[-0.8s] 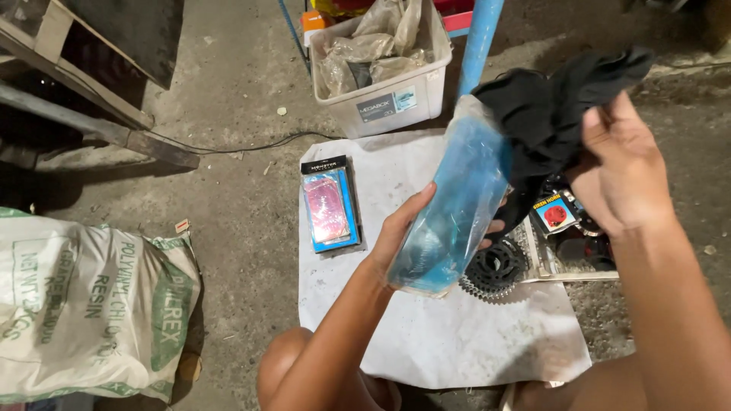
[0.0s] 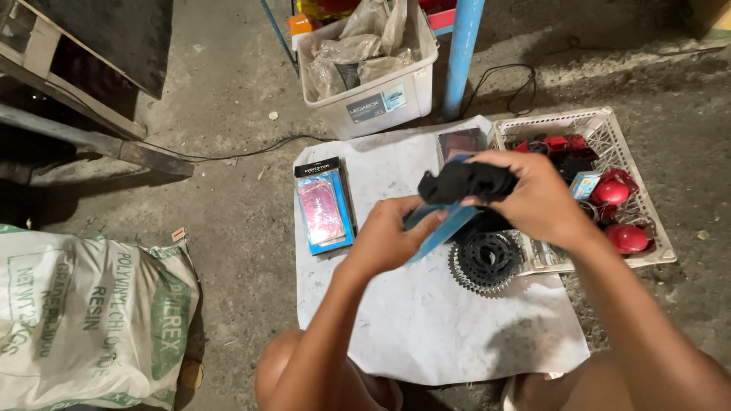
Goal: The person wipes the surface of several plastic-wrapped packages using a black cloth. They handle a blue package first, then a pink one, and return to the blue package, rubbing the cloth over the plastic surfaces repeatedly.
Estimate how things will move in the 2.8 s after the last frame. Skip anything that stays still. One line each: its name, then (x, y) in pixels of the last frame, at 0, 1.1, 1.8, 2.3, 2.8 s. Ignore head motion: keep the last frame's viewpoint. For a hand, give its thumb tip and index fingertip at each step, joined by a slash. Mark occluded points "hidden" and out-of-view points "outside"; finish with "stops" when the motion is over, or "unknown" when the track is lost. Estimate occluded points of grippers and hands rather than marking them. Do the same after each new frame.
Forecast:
blue plastic-wrapped package: (440, 226) (446, 216) (443, 213) (429, 217) (442, 203)
black cloth: (471, 186) (501, 146) (500, 147) (481, 172) (502, 154)
left hand: (440, 221)/(426, 232) (422, 213)/(424, 218) (433, 195)/(421, 221) (419, 191)/(414, 220) (429, 195)/(424, 209)
right hand: (460, 210)/(460, 173) (531, 161)/(548, 134) (485, 154)/(502, 131) (453, 188)/(466, 159) (486, 163)/(492, 149)

